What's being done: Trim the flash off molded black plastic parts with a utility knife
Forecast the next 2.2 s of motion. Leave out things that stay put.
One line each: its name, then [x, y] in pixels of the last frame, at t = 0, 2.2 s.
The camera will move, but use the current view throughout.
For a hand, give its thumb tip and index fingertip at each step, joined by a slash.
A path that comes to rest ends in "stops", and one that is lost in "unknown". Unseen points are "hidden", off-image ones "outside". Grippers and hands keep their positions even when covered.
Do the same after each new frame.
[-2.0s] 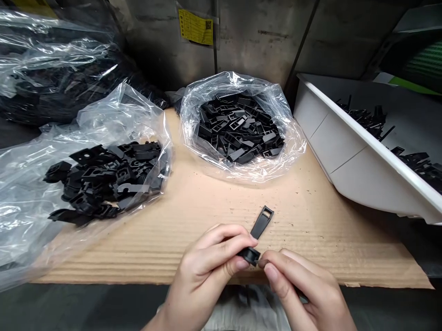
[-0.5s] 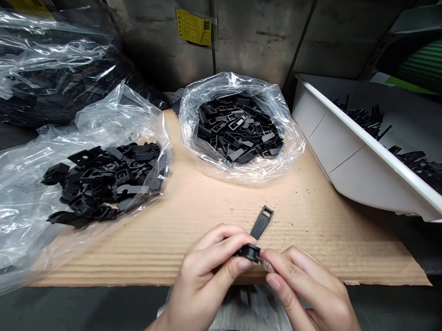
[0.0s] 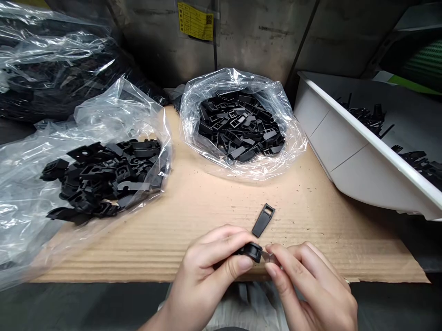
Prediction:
utility knife: [271, 258] [312, 265]
flat black slotted lever: [263, 220] [260, 241]
left hand: [252, 258]/[268, 259] [249, 240]/[259, 237]
right hand: [273, 264]/[266, 250] [304, 270]/[294, 254]

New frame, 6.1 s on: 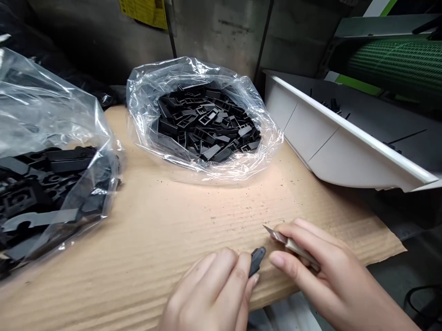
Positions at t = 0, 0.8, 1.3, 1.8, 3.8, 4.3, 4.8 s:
utility knife: [291, 246] [283, 270] [268, 262] [270, 263] hidden hidden [273, 241]
flat black slotted lever: hidden [246, 267] [248, 266] [243, 268] [246, 260] [248, 258] [252, 262]
right hand: [270, 255]/[268, 255] [292, 278]/[273, 257] [295, 268]/[266, 259] [311, 277]/[280, 267] unknown

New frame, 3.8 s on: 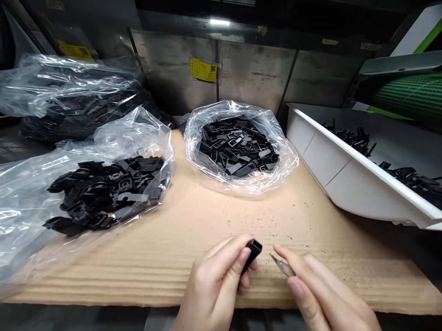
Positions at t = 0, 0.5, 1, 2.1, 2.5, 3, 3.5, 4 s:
utility knife: hidden hidden [277, 248] [279, 258] [280, 264] [278, 266] [277, 271] [277, 280]
flat black slotted lever: [251, 254] [252, 251] [255, 256] [248, 256] [251, 261] [254, 265] [254, 263] [256, 267]
left hand: [247, 252]/[261, 265] [244, 257]/[261, 252] [247, 255]/[264, 264] [248, 263]/[263, 245] [253, 268]/[268, 258] [254, 269]/[272, 258] [252, 267]/[270, 256] [245, 267]/[268, 261]

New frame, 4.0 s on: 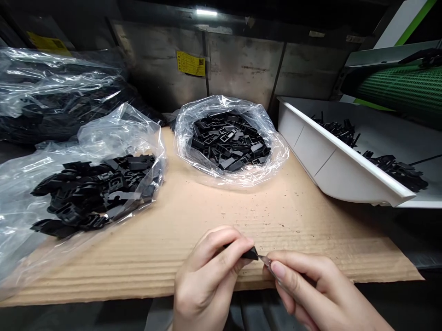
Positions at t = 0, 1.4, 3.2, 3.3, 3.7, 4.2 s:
utility knife: [268, 263] hidden [339, 98] [277, 159] [294, 195] [344, 233]
flat black slotted lever: [249, 253] [241, 242] hidden hidden hidden hidden
black plastic sprue: hidden hidden [286, 154] [261, 195] [246, 197] [277, 200]
black plastic buckle body: hidden hidden [274, 186] [247, 229] [226, 230] [234, 225]
black plastic buckle body: hidden hidden [250, 164] [226, 209] [223, 216] [222, 217]
flat black slotted lever: hidden hidden [305, 154] [282, 192] [261, 206] [267, 204]
left hand: [239, 254]/[259, 246] [242, 248]/[255, 235] unknown

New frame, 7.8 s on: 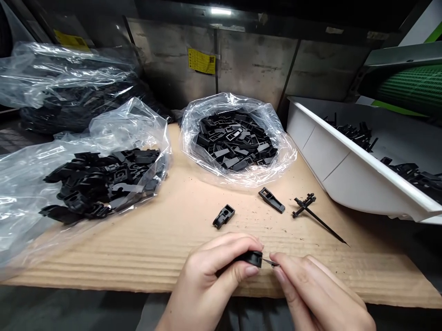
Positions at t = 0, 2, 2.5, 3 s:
utility knife: [274, 264] hidden [275, 269] [286, 271]
black plastic buckle body: [251, 258] [254, 263] [253, 265] [258, 270]
left hand: [252, 263]/[266, 253] [257, 265]/[273, 262] [262, 272]/[271, 283] [242, 268]/[270, 266]

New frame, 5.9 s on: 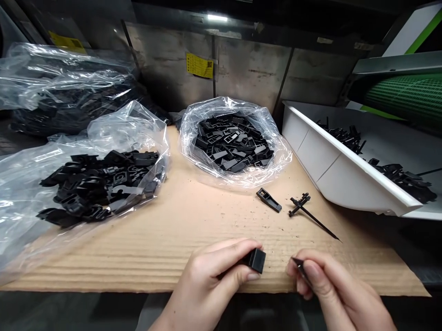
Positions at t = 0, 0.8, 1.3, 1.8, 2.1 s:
utility knife: [302, 268] [333, 330] [293, 249] [275, 254] [265, 257]
black plastic buckle body: [254, 260] [253, 247] [257, 269] [242, 253] [248, 261]
left hand: [252, 266]/[269, 249] [250, 256]/[261, 245] [253, 271]/[265, 257] [246, 257]/[250, 237] [247, 261]/[265, 256]
right hand: [306, 260]/[292, 261] [256, 309]/outside [271, 247]/[268, 250] unknown

